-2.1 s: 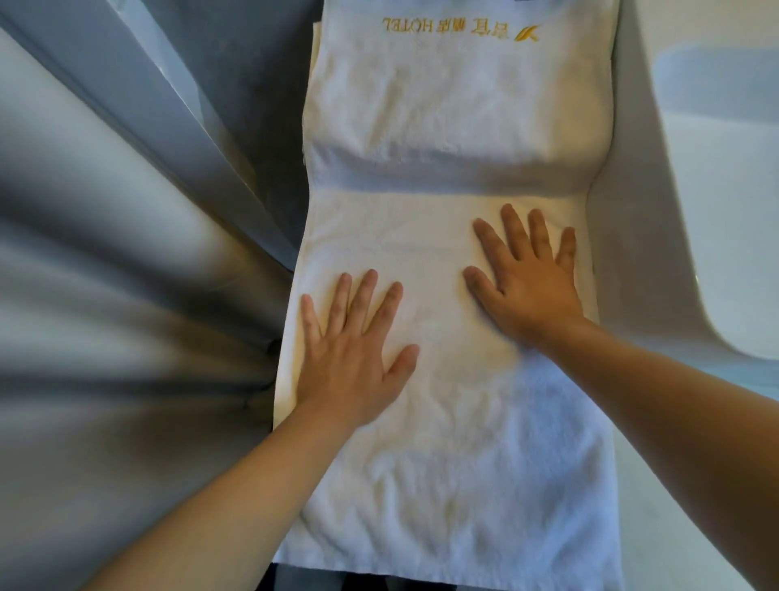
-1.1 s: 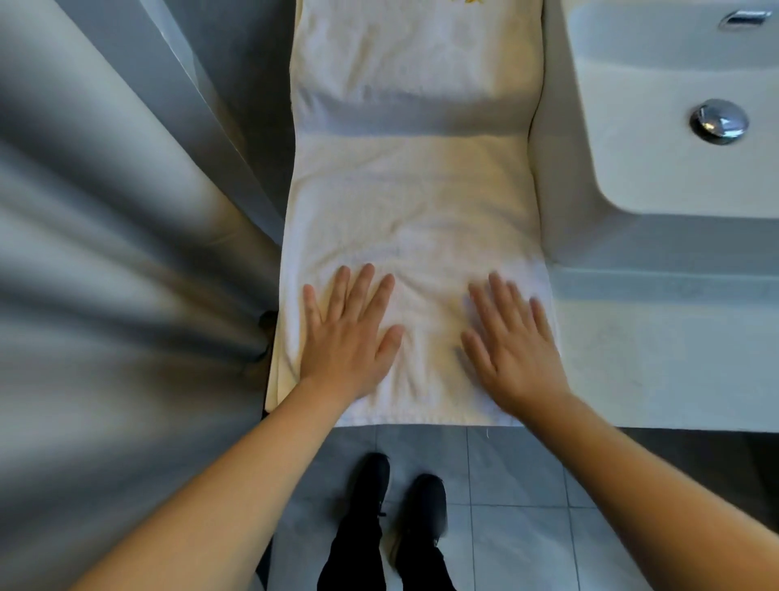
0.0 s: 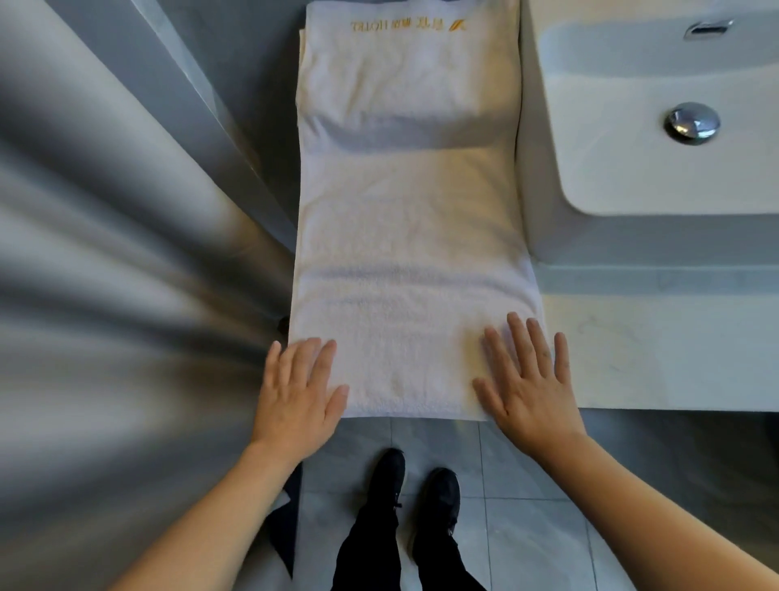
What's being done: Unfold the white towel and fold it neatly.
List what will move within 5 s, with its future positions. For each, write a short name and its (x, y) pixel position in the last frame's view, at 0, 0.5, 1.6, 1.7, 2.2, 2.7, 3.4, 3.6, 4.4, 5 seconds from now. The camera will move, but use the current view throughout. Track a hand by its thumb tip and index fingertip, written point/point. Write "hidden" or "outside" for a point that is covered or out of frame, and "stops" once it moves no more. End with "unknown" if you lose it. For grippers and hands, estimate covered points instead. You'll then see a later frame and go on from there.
white towel with gold hotel logo: (414, 213) (410, 204) (412, 109) (411, 108) (416, 98) (418, 90) (412, 83) (409, 66) (412, 83) (409, 47)
left hand: (344, 386)/(328, 344) (316, 380)/(323, 381) outside/(314, 6) outside/(315, 8) outside/(324, 10) outside/(325, 9) (352, 38)/(338, 6) (391, 126)/(400, 102) (315, 160)/(319, 157) outside
right hand: (477, 377)/(492, 329) (511, 396)/(496, 392) outside outside outside (423, 25)/(425, 2) (463, 28)/(476, 15) (431, 142)/(437, 124) (487, 159)/(487, 164) outside

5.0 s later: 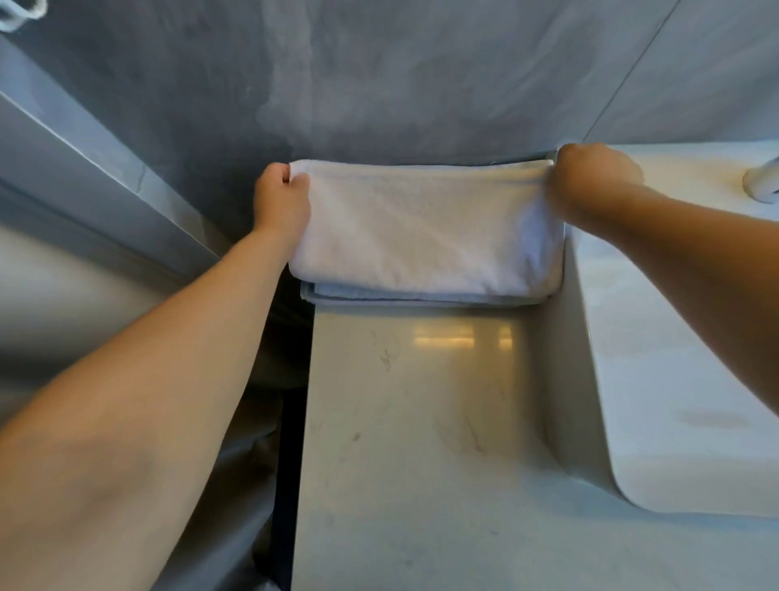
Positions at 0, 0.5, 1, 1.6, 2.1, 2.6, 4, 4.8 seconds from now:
white towel with gold hotel logo: (426, 229) (424, 225) (431, 228) (423, 222) (430, 218) (423, 219) (515, 377) outside
left hand: (298, 176)/(303, 182) (321, 175)/(304, 164) (399, 226)/(393, 185) (382, 281)/(389, 229) (326, 248)/(329, 219) (307, 210)/(314, 208) (433, 263)/(407, 269) outside
right hand: (576, 182)/(573, 171) (511, 182)/(528, 159) (463, 224)/(475, 186) (472, 273)/(477, 258) (500, 247)/(495, 260) (503, 228)/(520, 231) (629, 317)/(630, 324) outside

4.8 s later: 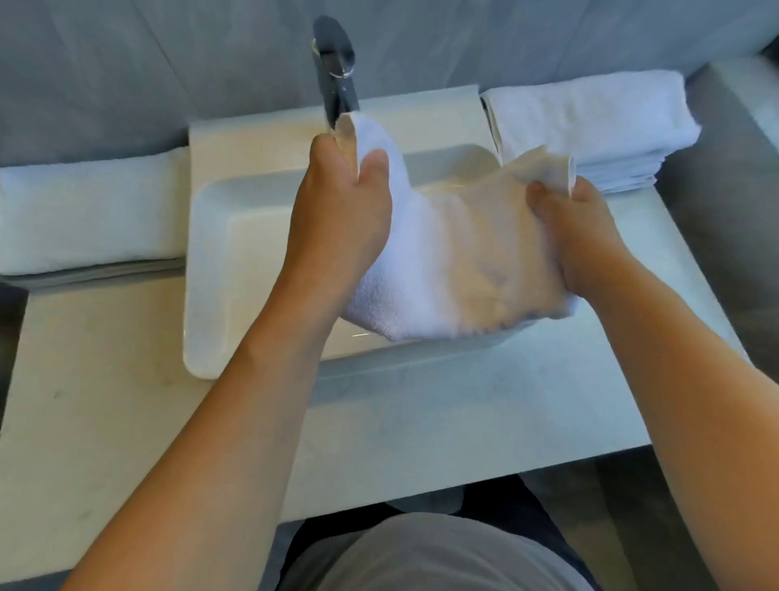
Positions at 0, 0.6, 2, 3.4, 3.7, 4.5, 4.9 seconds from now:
white towel with gold hotel logo: (448, 253) (581, 141) (568, 141) (591, 111) stops
pale bluish-white towel: (88, 213) (88, 213) (88, 213) (88, 213) (88, 213) (88, 213) (84, 192)
left hand: (368, 139)/(348, 137) (544, 65)/(524, 66) (591, 100)/(582, 77) (367, 246)/(348, 219) (226, 290)/(213, 269) (25, 243)/(7, 237) (47, 208)/(36, 201)
right hand: (534, 183)/(526, 186) (723, 67)/(714, 77) (698, 38)/(711, 32) (425, 242)/(416, 209) (306, 278)/(304, 247) (157, 232)/(178, 243) (136, 197)/(140, 193)

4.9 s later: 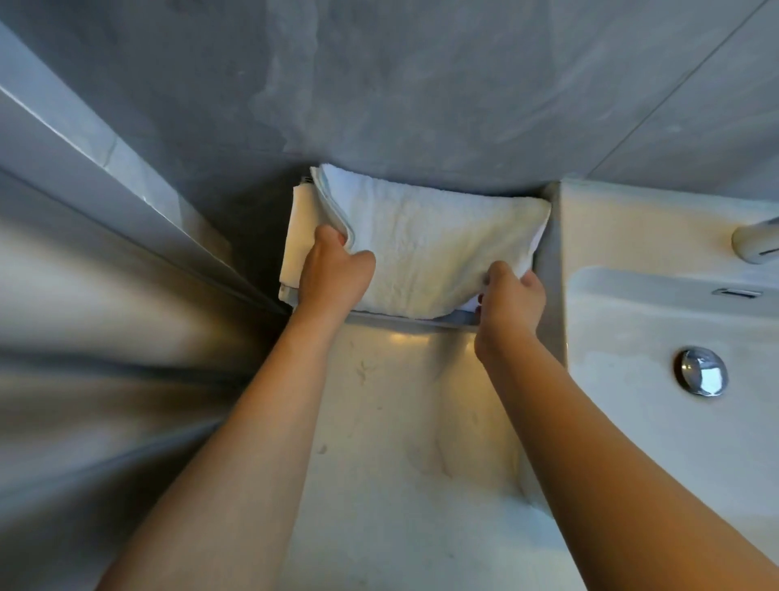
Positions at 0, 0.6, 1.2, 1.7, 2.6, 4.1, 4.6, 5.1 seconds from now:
pale bluish-white towel: (426, 250) (431, 250) (640, 405) outside outside outside stops
left hand: (365, 250)/(347, 234) (338, 205)/(340, 197) (687, 381)/(708, 370) outside outside outside outside/(753, 397) (483, 393)/(458, 351)
right hand: (491, 277)/(490, 269) (504, 236)/(509, 228) outside outside outside outside outside (592, 416)/(580, 372)

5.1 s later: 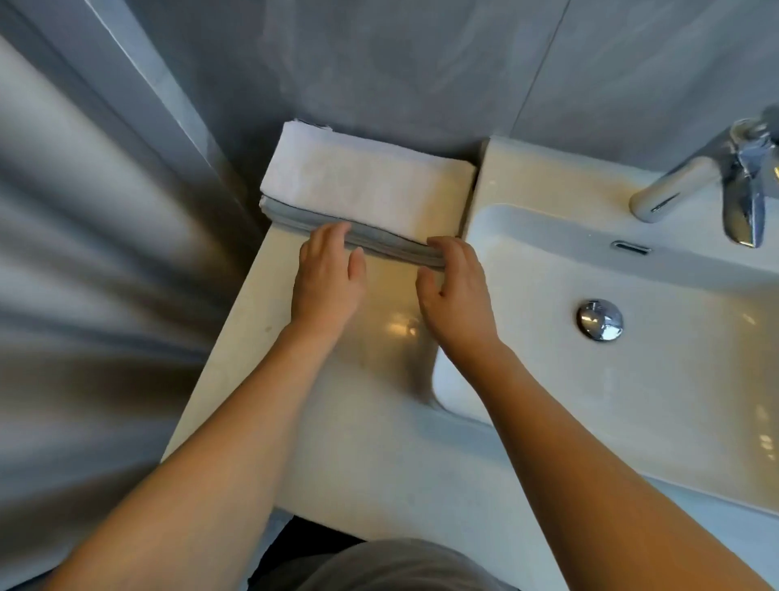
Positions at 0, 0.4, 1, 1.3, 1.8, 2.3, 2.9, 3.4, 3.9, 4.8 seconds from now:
small white towel: (368, 183) (368, 183) (377, 185) (377, 185) (367, 182) (365, 181) (358, 195) (360, 248) (497, 321) outside
left hand: (357, 248)/(348, 219) (269, 185)/(258, 166) (289, 157)/(282, 149) (299, 174)/(291, 167) (296, 160)/(284, 152) (322, 164)/(315, 150) (328, 138)/(319, 136) (316, 151)/(319, 157) (474, 213)/(464, 217) outside
right hand: (427, 269)/(429, 242) (386, 221)/(403, 224) (410, 211)/(421, 224) (421, 203)/(434, 203) (405, 164)/(437, 173) (399, 158)/(402, 145) (401, 168)/(411, 178) (421, 213)/(437, 210) (568, 309)/(566, 307) outside

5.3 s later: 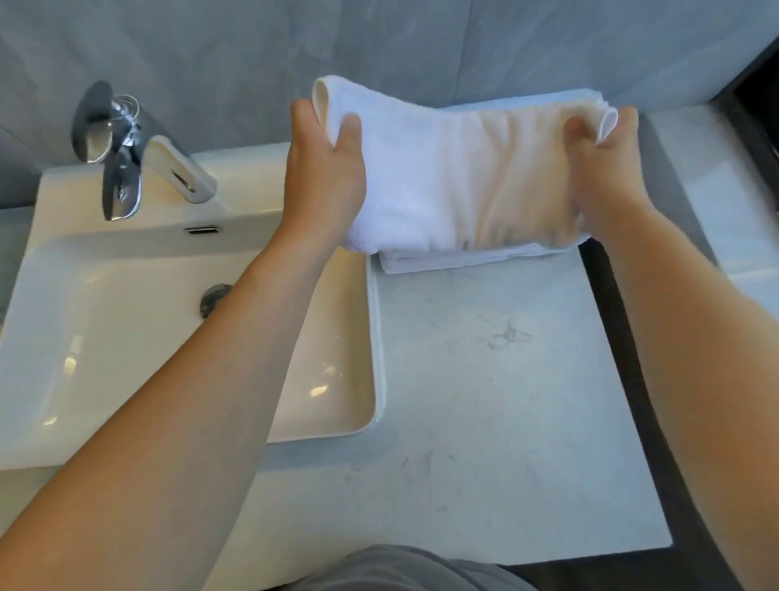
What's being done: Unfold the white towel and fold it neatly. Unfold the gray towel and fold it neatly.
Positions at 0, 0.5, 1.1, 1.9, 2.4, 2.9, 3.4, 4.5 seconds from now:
small white towel: (463, 177) (491, 145) (497, 151) (497, 151) (497, 151) hidden hidden hidden
gray towel: (15, 244) (15, 244) (15, 244) (15, 244) (15, 244) (15, 244) (15, 244) (34, 257)
left hand: (345, 110)/(332, 119) (385, 99)/(379, 108) (411, 142)/(394, 100) (347, 230)/(334, 200) (100, 313)/(100, 279) outside outside outside
right hand: (579, 119)/(590, 127) (604, 81)/(622, 89) (553, 108)/(585, 72) (422, 218)/(428, 186) (163, 314)/(176, 283) outside outside outside/(23, 234)

